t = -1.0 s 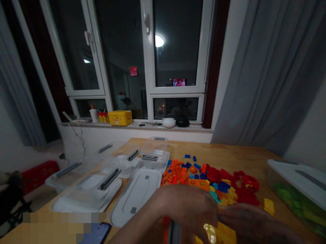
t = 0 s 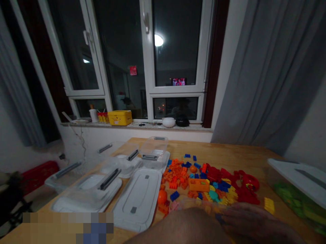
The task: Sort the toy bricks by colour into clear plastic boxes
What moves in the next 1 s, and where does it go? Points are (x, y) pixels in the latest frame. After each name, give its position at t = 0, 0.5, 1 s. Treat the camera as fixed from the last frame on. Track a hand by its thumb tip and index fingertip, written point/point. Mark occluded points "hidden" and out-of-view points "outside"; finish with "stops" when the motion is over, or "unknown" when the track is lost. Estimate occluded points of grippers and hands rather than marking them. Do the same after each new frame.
clear plastic box with grey latches: (216, 229) (211, 229) (212, 225)
left hand: outside (236, 232)/(235, 223) (200, 206)/(207, 208)

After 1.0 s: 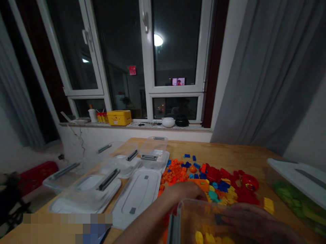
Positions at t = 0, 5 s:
left hand: (200, 206)/(207, 208) (188, 187)/(196, 183)

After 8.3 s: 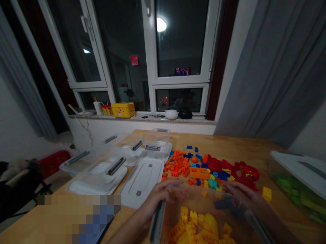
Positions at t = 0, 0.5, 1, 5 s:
clear plastic box with grey latches: (204, 217) (202, 214) (202, 211) (204, 209)

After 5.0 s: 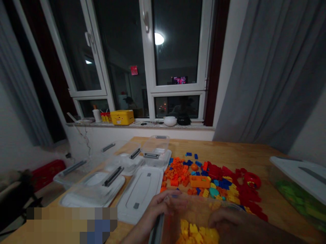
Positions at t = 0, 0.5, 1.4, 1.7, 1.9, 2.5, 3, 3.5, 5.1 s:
yellow toy brick: hidden hidden hidden hidden hidden (229, 180) (231, 177) (222, 171) hidden
right hand: outside (227, 176)/(221, 171) (224, 181)/(219, 175) (231, 179)/(223, 174) (231, 181)/(224, 175) (235, 182)/(228, 179) (236, 177)/(229, 176) (226, 175)/(220, 169) (222, 242)/(214, 229)

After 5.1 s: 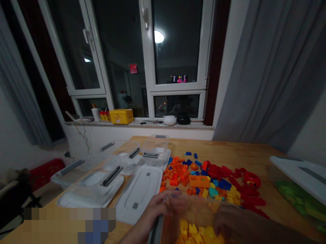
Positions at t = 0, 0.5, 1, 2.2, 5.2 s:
right hand: (222, 243)/(214, 230) (229, 183)/(224, 179) (241, 190)/(234, 190) (241, 192)/(232, 190) (238, 188)/(237, 190)

